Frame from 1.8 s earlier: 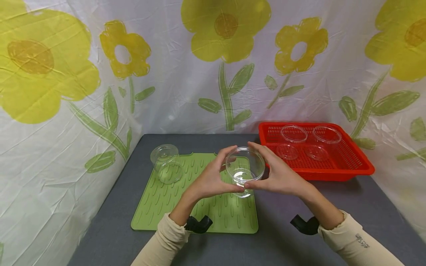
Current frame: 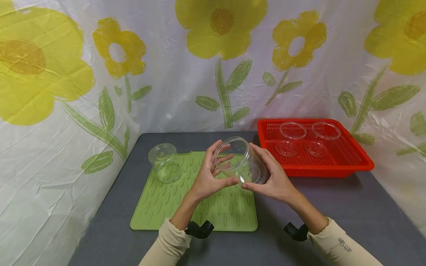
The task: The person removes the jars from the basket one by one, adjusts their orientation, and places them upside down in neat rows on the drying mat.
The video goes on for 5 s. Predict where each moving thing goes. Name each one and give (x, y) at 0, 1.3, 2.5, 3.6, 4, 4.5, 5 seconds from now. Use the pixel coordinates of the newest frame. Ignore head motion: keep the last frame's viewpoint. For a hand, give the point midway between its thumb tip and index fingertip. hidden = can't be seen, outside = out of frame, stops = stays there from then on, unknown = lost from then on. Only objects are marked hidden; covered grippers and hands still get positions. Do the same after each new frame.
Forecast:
clear plastic jar: (240, 161) (238, 174) (237, 169) (236, 171) (239, 172) (242, 173) (243, 172)
left hand: (224, 157) (231, 166) (215, 158) (233, 173) (239, 176) (239, 175) (235, 174)
right hand: (242, 165) (237, 175) (246, 170) stops

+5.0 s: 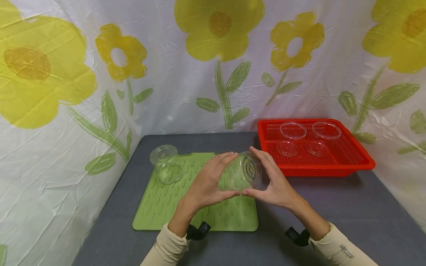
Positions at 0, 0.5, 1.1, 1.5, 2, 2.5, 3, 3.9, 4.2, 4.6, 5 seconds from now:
clear plastic jar: (242, 172) (242, 169) (238, 170) (240, 169) (236, 170) (225, 174) (202, 181) (166, 193) (162, 195) stops
left hand: (235, 173) (230, 172) (215, 168) (147, 165) (143, 172) (147, 181) (147, 184) (150, 188) (149, 188) stops
right hand: (242, 170) (243, 169) (238, 169) (240, 167) (236, 168) (224, 171) (199, 177) (164, 186) stops

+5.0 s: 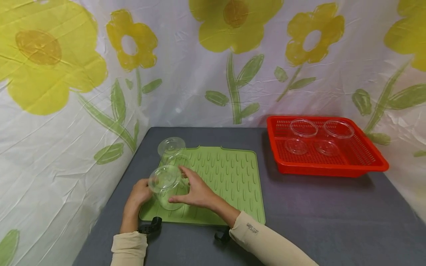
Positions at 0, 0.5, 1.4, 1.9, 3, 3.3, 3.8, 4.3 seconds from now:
right hand: (171, 180) (197, 168) (273, 132) (298, 125) (308, 125) (304, 124) stops

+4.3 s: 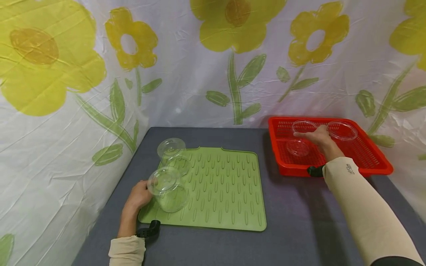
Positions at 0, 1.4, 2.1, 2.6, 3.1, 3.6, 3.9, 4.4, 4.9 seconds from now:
clear plastic jar: (301, 139) (302, 132) (296, 124) (288, 128) (275, 139) (263, 152) (257, 159) (251, 169) (248, 171)
left hand: (154, 181) (154, 181) (154, 181) (145, 182) (136, 163) (170, 156) (203, 158) (237, 167) (239, 168)
right hand: (307, 128) (304, 122) (297, 113) (290, 116) (275, 128) (261, 142) (256, 150) (247, 162) (244, 164)

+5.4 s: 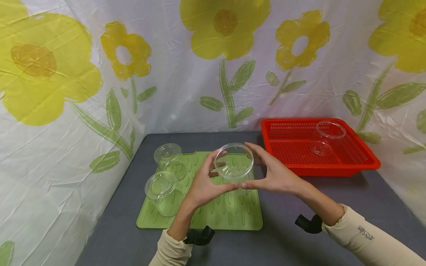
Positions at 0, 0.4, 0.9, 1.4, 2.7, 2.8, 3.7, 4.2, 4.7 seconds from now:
left hand: (226, 166) (223, 161) (225, 161) (221, 160) (226, 165) (223, 165) (217, 163) (217, 164) (231, 171)
right hand: (238, 163) (239, 164) (238, 165) (239, 168) (240, 173) (241, 171) (252, 156) (251, 156) (247, 159)

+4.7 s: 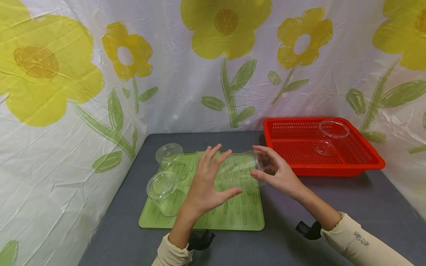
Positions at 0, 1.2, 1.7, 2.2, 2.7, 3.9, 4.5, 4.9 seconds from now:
clear plastic jar: (239, 170) (240, 174) (241, 169) (238, 168) (239, 168) (238, 167) (235, 162) (228, 160)
left hand: (233, 171) (237, 176) (231, 170) (228, 170) (218, 164) (125, 172) (142, 193) (144, 197)
right hand: (248, 159) (239, 166) (241, 163) (239, 164) (238, 162) (239, 160) (235, 154) (228, 152)

